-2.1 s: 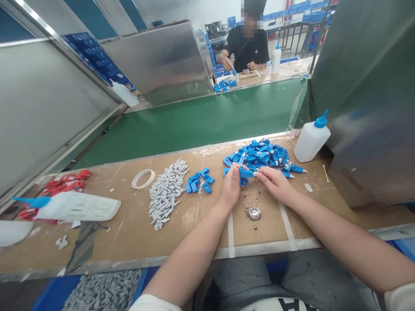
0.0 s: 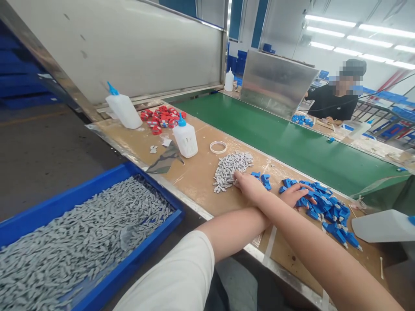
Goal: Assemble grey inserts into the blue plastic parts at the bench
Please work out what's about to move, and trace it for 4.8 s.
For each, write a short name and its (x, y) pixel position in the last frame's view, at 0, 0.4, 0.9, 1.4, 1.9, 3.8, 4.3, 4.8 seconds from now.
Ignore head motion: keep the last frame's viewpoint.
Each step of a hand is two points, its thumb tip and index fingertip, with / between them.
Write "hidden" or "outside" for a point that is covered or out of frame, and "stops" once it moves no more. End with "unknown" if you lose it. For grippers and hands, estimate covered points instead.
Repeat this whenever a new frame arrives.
small grey insert: (234, 176) (303, 200) (320, 244) (318, 242) (329, 218) hidden hidden hidden
right hand: (239, 184)/(236, 181) (302, 202)/(300, 197) (321, 246)/(314, 245) (321, 243)/(316, 243) (331, 220)/(327, 217) (260, 195)/(260, 195) (254, 182)/(247, 178) (329, 242)/(326, 242)

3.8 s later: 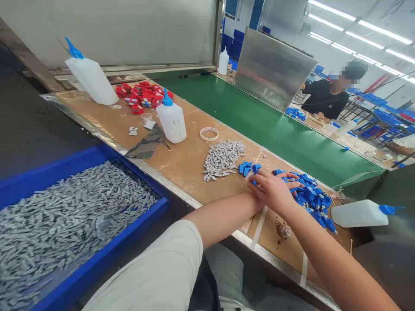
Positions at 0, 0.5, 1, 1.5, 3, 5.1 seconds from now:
small grey insert: hidden hidden (309, 229) (291, 229) (302, 202) hidden
left hand: (298, 179)/(298, 182) (297, 180)/(300, 181) (299, 186)/(301, 180) (307, 189)/(301, 193) (305, 193)/(294, 200) unknown
right hand: (250, 185)/(251, 185) (245, 171)/(238, 167) (311, 229)/(309, 228) (297, 232)/(291, 231) (304, 204)/(301, 211) (241, 179)/(233, 175)

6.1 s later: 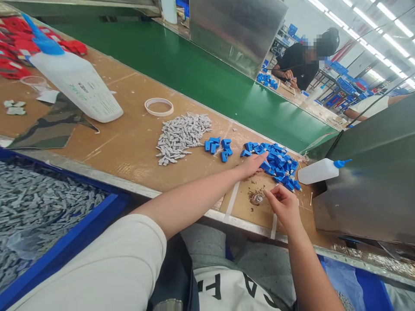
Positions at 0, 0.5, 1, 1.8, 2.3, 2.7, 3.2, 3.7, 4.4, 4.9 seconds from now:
bunch of blue plastic parts: (219, 148) (219, 148) (219, 148) (219, 148) (219, 148) (219, 148) (219, 148) (227, 151) (221, 138) (231, 144)
small grey insert: (263, 190) (264, 188) (279, 168) (269, 171) (264, 174) (265, 175) (271, 171) hidden hidden hidden
left hand: (269, 150)/(266, 164) (271, 157)/(270, 165) (266, 161)/(270, 166) (268, 160)/(263, 169) (262, 161)/(258, 171) (264, 162)/(260, 172) (265, 157)/(261, 166) (232, 157)/(229, 147) (212, 120)/(224, 123) (233, 123)/(238, 131)
right hand: (264, 191)/(270, 200) (267, 189)/(274, 199) (281, 166)/(282, 176) (271, 173)/(266, 174) (266, 175)/(262, 181) (267, 177)/(262, 183) (276, 172)/(271, 179) (286, 168)/(282, 174) (274, 170)/(272, 173) (185, 151)/(181, 153)

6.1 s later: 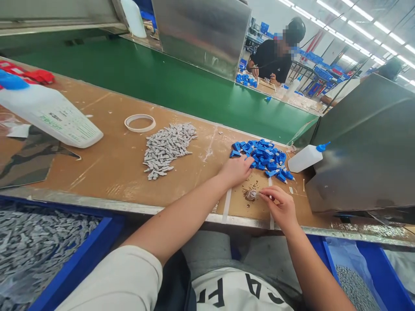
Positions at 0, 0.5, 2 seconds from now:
small grey insert: (255, 193) (267, 180) (239, 171)
left hand: (250, 168)/(251, 164) (250, 170)/(250, 166) (231, 137)/(231, 140)
right hand: (262, 195)/(259, 195) (268, 180)/(267, 179) (238, 173)/(241, 180)

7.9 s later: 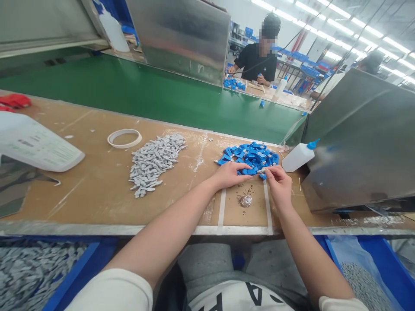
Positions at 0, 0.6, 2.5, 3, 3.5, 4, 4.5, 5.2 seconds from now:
bunch of blue plastic parts: hidden hidden hidden hidden (224, 165) (227, 167) (230, 175) (230, 182)
small grey insert: hidden hidden hidden (190, 163) (257, 194) (246, 199) (255, 174) (250, 169)
left hand: (252, 177)/(251, 171) (252, 177)/(253, 170) (204, 140)/(208, 149) (217, 141)/(220, 149) (233, 148)/(234, 147) (236, 151)/(236, 150) (241, 153)/(240, 172) (244, 153)/(239, 175)
right hand: (266, 170)/(263, 172) (261, 174)/(263, 178) (170, 172)/(173, 170) (191, 167)/(196, 166) (258, 194)/(256, 194) (250, 200)/(247, 202) (259, 175)/(258, 173) (250, 168)/(251, 173)

